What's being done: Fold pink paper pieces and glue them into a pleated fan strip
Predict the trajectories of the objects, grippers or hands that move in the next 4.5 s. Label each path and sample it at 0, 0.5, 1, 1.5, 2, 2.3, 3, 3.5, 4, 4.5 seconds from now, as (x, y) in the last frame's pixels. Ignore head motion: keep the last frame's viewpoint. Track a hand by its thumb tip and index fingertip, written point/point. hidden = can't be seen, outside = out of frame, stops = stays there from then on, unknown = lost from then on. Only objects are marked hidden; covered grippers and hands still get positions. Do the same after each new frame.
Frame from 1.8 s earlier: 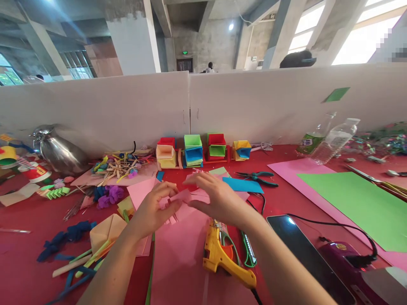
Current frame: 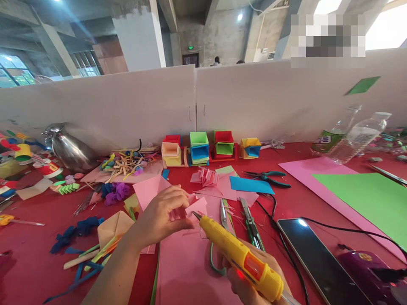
yellow hot glue gun: hidden hidden (245, 258) (248, 256) (247, 248) (263, 245) (264, 246) (239, 251) (250, 261) (230, 249)
pink pleated paper strip: (191, 210) (193, 211) (191, 213) (191, 216) (176, 197) (175, 193) (194, 198) (187, 189) (185, 190) (182, 193)
left hand: (198, 225)/(188, 217) (199, 229)/(189, 221) (198, 232)/(188, 224) (198, 238)/(195, 223) (176, 196)/(173, 191) (179, 189)/(172, 190) (196, 204)/(192, 201) (187, 189)/(184, 195) (185, 187)/(184, 194) (183, 191)/(177, 196)

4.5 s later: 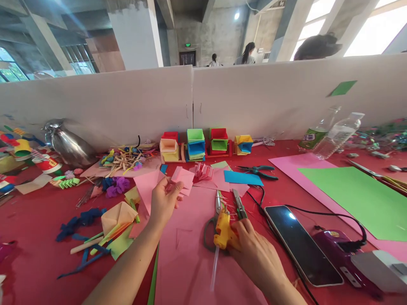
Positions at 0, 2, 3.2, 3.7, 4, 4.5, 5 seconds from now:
pink pleated paper strip: (181, 182) (168, 181) (170, 179) (173, 179) (173, 179) (168, 177) (171, 177)
left hand: (183, 181)/(177, 185) (169, 179)/(165, 179) (171, 178)/(166, 181) (176, 180)/(170, 182) (176, 181)/(171, 182) (170, 177)/(165, 180) (172, 179)/(168, 179)
right hand: (237, 242)/(233, 232) (175, 240)/(170, 240) unknown

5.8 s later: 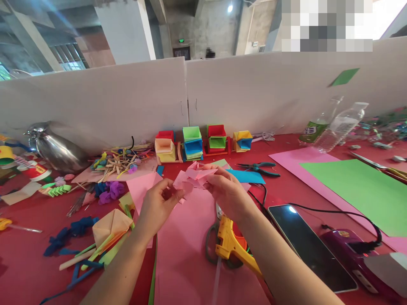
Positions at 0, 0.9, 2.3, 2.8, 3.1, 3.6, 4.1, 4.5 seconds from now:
folded pink paper piece: (200, 175) (183, 202) (194, 192) stops
left hand: (185, 189)/(178, 195) (180, 190)/(175, 190) (186, 205)/(183, 191) (179, 198)/(183, 194) (178, 197)/(184, 194) (178, 198)/(184, 194) (178, 199)/(185, 196) (178, 199)/(188, 197)
right hand: (207, 176)/(206, 170) (190, 200)/(190, 201) (199, 189)/(197, 196) stops

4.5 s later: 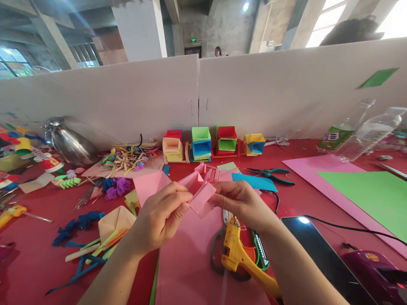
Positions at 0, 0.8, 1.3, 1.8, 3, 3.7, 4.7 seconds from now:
pink pleated paper strip: (192, 186) (193, 188) (194, 193) (196, 193) (192, 191) (189, 193) (193, 202)
left hand: (186, 204)/(196, 203) (190, 203)/(196, 205) (200, 209)/(201, 208) (201, 206)/(198, 208) (196, 197)/(190, 195) (180, 196)/(181, 202) (192, 205)/(192, 206)
right hand: (208, 194)/(206, 204) (209, 202)/(203, 184) (205, 202)/(201, 209) (208, 198)/(202, 210) (203, 191)/(210, 192) (201, 197)/(190, 184) (209, 199)/(198, 197)

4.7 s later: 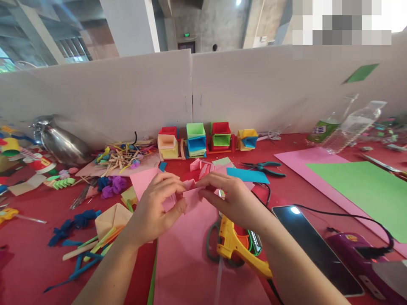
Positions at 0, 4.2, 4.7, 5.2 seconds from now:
yellow hot glue gun: (230, 241) hidden hidden (218, 241)
pink pleated paper strip: (188, 195) (195, 202) (185, 191) (164, 180)
left hand: (187, 198)/(187, 198) (195, 214)/(191, 217) (181, 193)/(180, 195) (158, 176)/(157, 178)

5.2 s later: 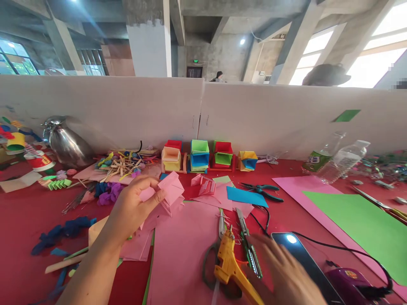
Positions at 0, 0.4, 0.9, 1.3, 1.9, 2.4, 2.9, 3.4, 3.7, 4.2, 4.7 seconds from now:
pink pleated paper strip: (169, 193) (170, 193) (180, 196) (186, 198) (189, 197) (187, 193) (190, 191) (191, 191) (192, 191) (192, 195) (197, 202)
folded pink paper piece: (197, 180) (195, 181) (218, 173) (215, 198) (195, 219) (191, 207) (183, 207) (186, 210) (189, 214) (201, 220) (215, 217)
right hand: (242, 256)/(242, 234) (196, 180)/(197, 175) (228, 171)/(220, 169) (233, 196)/(218, 198) (201, 215)/(187, 197) (204, 212)/(193, 198) (201, 235)/(181, 227) (207, 217)/(201, 210) (204, 213)/(196, 207) (217, 211)/(201, 208) (225, 205)/(217, 201)

